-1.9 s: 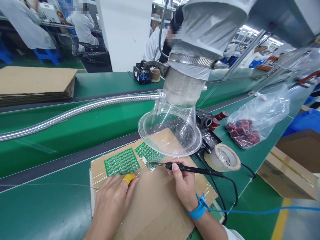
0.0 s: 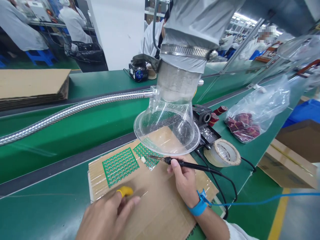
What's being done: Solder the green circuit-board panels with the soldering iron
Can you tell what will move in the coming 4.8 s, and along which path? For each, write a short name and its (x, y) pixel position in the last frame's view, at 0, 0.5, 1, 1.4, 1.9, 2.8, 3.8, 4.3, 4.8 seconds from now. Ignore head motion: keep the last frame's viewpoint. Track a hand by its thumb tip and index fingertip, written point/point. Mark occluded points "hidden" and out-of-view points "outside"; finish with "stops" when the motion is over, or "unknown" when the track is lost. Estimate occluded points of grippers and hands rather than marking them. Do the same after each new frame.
black soldering iron: (181, 163) (245, 169) (268, 175) (183, 173) (171, 170) (153, 165) (153, 164) (153, 165) (169, 164)
thin solder wire: (85, 210) (91, 200) (96, 191) (94, 192) stops
left hand: (135, 194)/(123, 208) (145, 162)/(142, 152) (141, 161)/(142, 154) (141, 160)/(143, 154) (143, 159)/(143, 158) (141, 159)/(143, 156) (139, 157)/(142, 157) stops
right hand: (174, 158)/(170, 158) (254, 166)/(236, 165) (268, 171)/(259, 171) (173, 169)/(170, 164) unknown

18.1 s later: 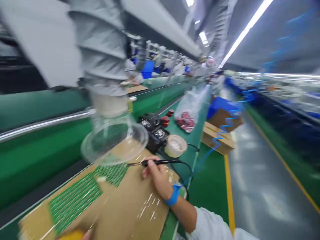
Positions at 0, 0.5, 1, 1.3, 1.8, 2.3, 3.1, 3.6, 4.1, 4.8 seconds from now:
black soldering iron: (155, 162) (148, 168) (137, 172) (136, 173) (135, 173) (136, 173) (143, 170) (138, 174) stops
right hand: (149, 161)/(145, 161) (140, 165)/(140, 166) (124, 171)/(126, 174) (123, 174)/(124, 175) (122, 175)/(123, 175) (124, 174)/(124, 175) (134, 169)/(131, 166) (129, 176)/(124, 167) unknown

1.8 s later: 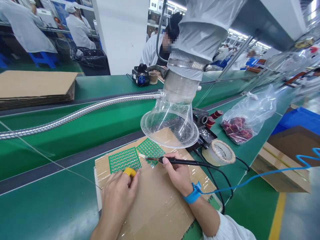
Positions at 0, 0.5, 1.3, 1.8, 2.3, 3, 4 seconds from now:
black soldering iron: (175, 161) (176, 161) (187, 162) (178, 163) (177, 163) stops
thin solder wire: (96, 185) (98, 185) (86, 180) (102, 184) stops
small white connector: (142, 156) (142, 156) (142, 156) (143, 155) (147, 155) (150, 153) (158, 153)
left hand: (137, 172)/(128, 189) (138, 171)/(128, 187) (128, 167)/(119, 180) (137, 157)/(130, 166) (140, 157)/(131, 166) (144, 154)/(139, 157) (150, 174)/(153, 169)
right hand: (164, 158)/(163, 158) (165, 157)/(164, 158) (177, 156)/(174, 153) (169, 161)/(166, 151) unknown

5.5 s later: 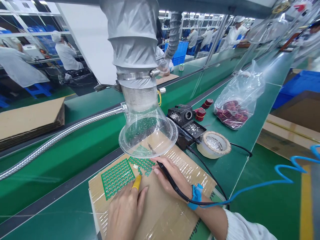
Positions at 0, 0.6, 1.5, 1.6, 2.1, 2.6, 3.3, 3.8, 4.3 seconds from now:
left hand: (143, 186)/(136, 192) (145, 185)/(139, 192) (142, 173)/(138, 178) (142, 173)/(138, 178) (136, 173)/(131, 173) (135, 168)/(132, 164) (145, 179)/(149, 173) (149, 187)/(147, 177) (136, 208)/(135, 190)

